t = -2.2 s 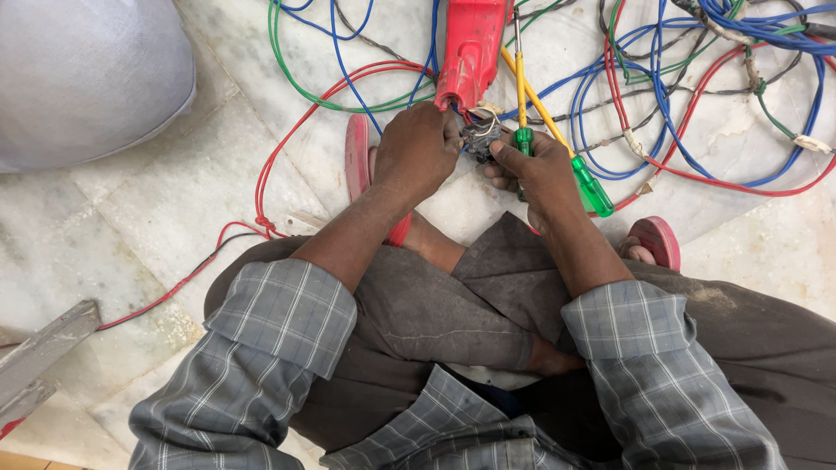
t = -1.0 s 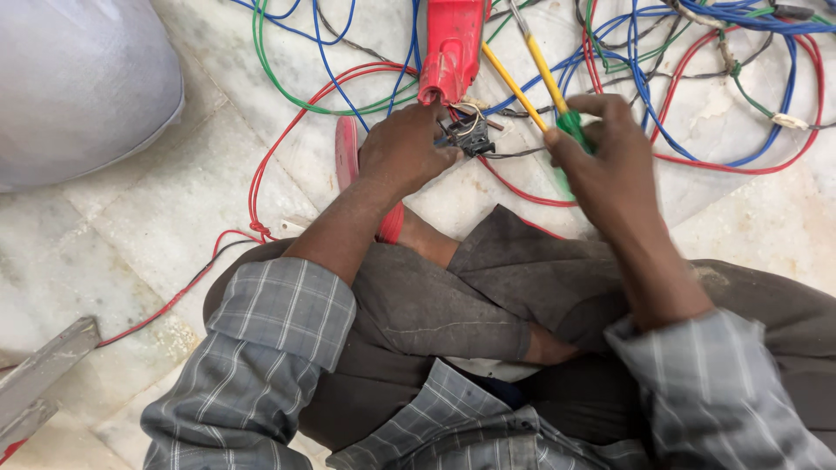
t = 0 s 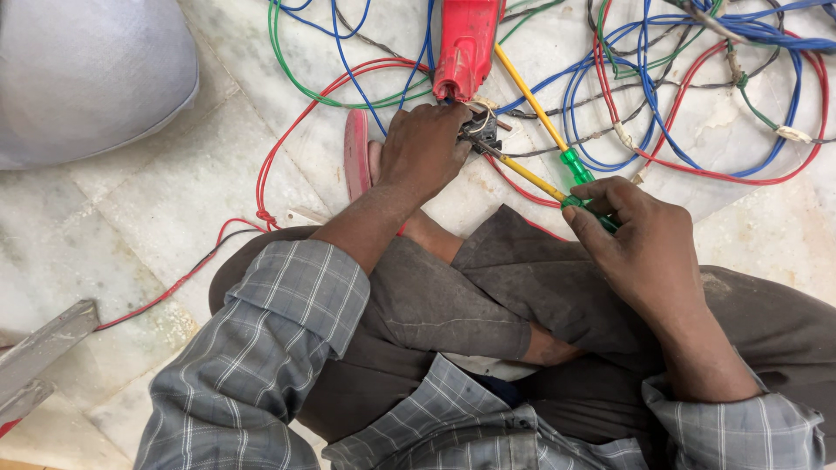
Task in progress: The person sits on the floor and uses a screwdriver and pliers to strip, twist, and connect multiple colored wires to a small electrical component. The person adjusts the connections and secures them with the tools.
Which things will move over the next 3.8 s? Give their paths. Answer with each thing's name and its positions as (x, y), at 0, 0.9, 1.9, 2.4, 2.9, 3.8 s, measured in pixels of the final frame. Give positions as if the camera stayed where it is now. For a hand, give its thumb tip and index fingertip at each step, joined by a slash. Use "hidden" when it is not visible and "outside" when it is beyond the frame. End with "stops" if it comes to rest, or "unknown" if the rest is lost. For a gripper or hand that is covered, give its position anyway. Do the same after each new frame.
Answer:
green-handled yellow screwdriver: (558, 196) (550, 192) (551, 189) (541, 182) (544, 172) (538, 169)
right hand: (570, 212)/(583, 192) (562, 210)/(578, 194) (566, 204)/(567, 173) (543, 233)/(585, 193) (571, 204)/(609, 171) (583, 208)/(593, 187)

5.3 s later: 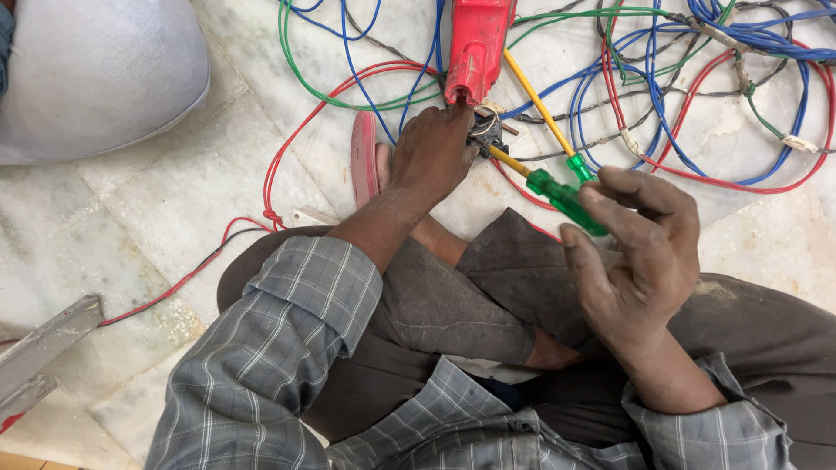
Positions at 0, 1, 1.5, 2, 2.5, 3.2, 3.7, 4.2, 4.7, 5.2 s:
green-handled yellow screwdriver: (543, 183) (564, 181) (653, 167) (519, 132) (518, 123) (515, 121) (516, 121) (521, 122) (525, 140) (532, 136)
thin blue wire: (358, 81) (358, 81) (358, 81) (367, 81) (369, 83) (367, 82) (361, 83) (369, 82) (374, 55) (343, 27)
left hand: (472, 153)/(462, 116) (472, 154)/(464, 120) (471, 152)/(463, 117) (453, 142)/(452, 141) (451, 139)/(447, 136) (440, 143)/(448, 132) (433, 133)/(434, 131) (441, 135)/(451, 135) (465, 138)/(464, 135) (484, 143)/(469, 132)
right hand: (564, 223)/(595, 199) (584, 200)/(631, 163) (648, 117)/(670, 87) (486, 144)/(492, 108) (487, 141)/(491, 114) (486, 139)/(489, 117) (484, 139)/(490, 114) (490, 135)/(497, 105) (484, 142)/(483, 127) (491, 142)/(497, 138)

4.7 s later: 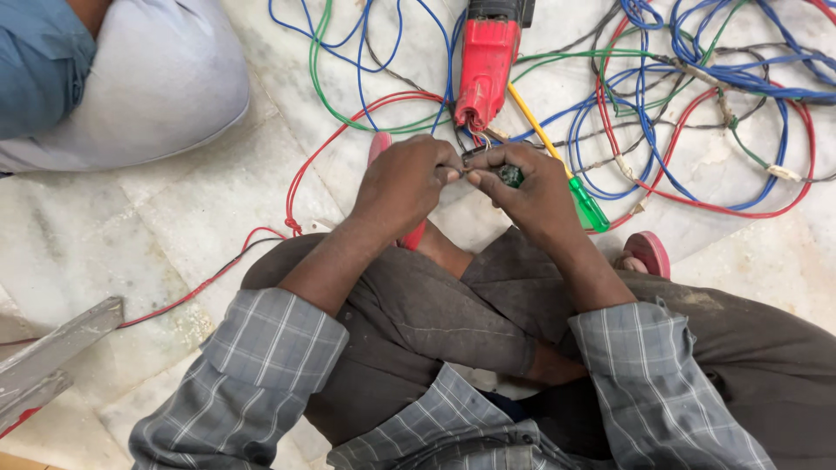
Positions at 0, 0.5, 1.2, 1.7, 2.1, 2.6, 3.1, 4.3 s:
green-handled yellow screwdriver: (511, 176) (518, 173) (540, 167) (529, 193) (536, 190) (535, 169) (591, 180) (552, 164)
thin blue wire: (363, 102) (346, 87) (343, 91) (347, 90) (351, 91) (352, 91) (360, 93) (352, 103)
left hand: (455, 173)/(454, 170) (471, 178)/(457, 168) (473, 177)/(461, 164) (476, 177)/(464, 164) (479, 175)/(463, 162) (481, 177)/(468, 173) (460, 170)/(456, 161) (456, 171)/(465, 163)
right hand: (472, 178)/(472, 164) (478, 177)/(484, 174) (501, 167)/(501, 161) (491, 169)/(491, 164) (487, 163)/(490, 166) (495, 162)/(500, 159) (547, 129)/(547, 145) (514, 154)/(514, 141)

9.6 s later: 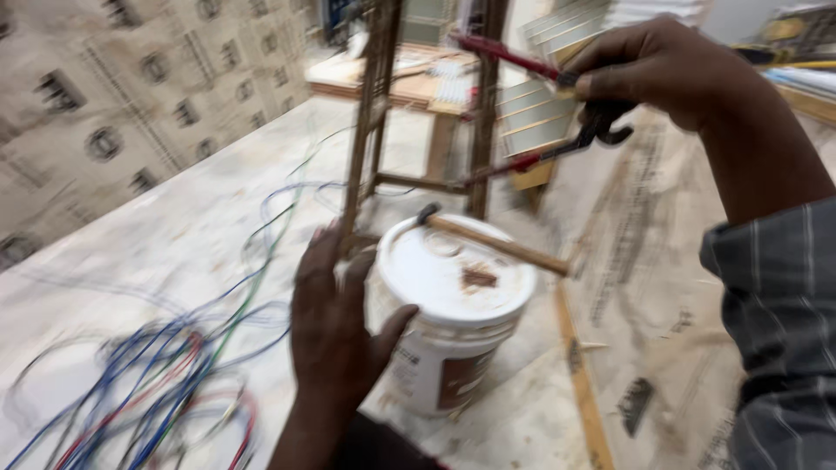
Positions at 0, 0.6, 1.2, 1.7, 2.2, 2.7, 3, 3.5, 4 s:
red-handled pincer pliers: (562, 115) (279, 332) (216, 461) outside outside outside outside outside outside
left hand: (414, 308)/(373, 255) (248, 407)/(220, 415) outside outside outside outside outside outside outside
right hand: (586, 89)/(573, 81) (262, 360)/(271, 346) outside outside outside outside outside outside outside

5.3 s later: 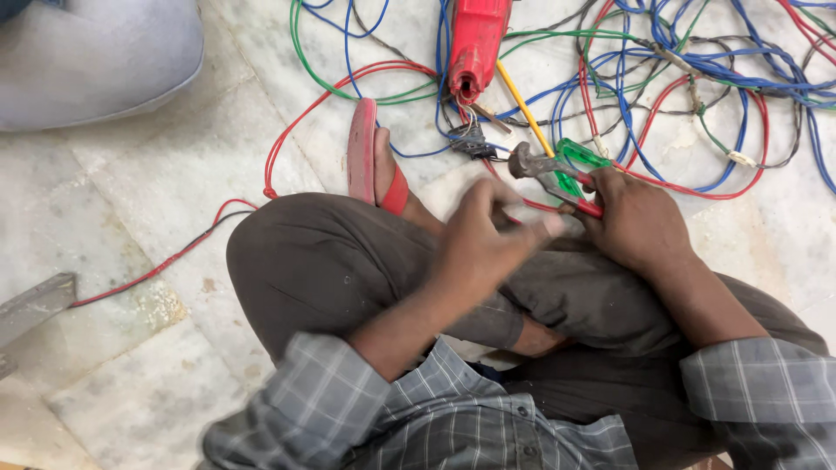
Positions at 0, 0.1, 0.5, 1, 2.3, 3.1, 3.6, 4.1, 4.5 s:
red-handled pincer pliers: (558, 176) (546, 179) (506, 168) (517, 159) (531, 152) (510, 155) (521, 148) stops
thin blue wire: (358, 91) (358, 91) (358, 91) (358, 91) (333, 61) (320, 60) stops
left hand: (551, 217)/(518, 195) (586, 228)/(560, 210) (564, 199)/(557, 174) (559, 202)/(562, 182) (468, 128)/(463, 129) (457, 126)/(455, 119) (468, 128)/(461, 119) (461, 117)/(456, 112) (463, 116)/(458, 112)
right hand: (579, 214)/(597, 183) (567, 211)/(585, 185) (527, 203)/(538, 191) (516, 197)/(544, 198) (549, 177)/(578, 153) (514, 190)/(551, 172) (544, 181)/(562, 152) (526, 196)/(540, 173) (532, 195)/(540, 166)

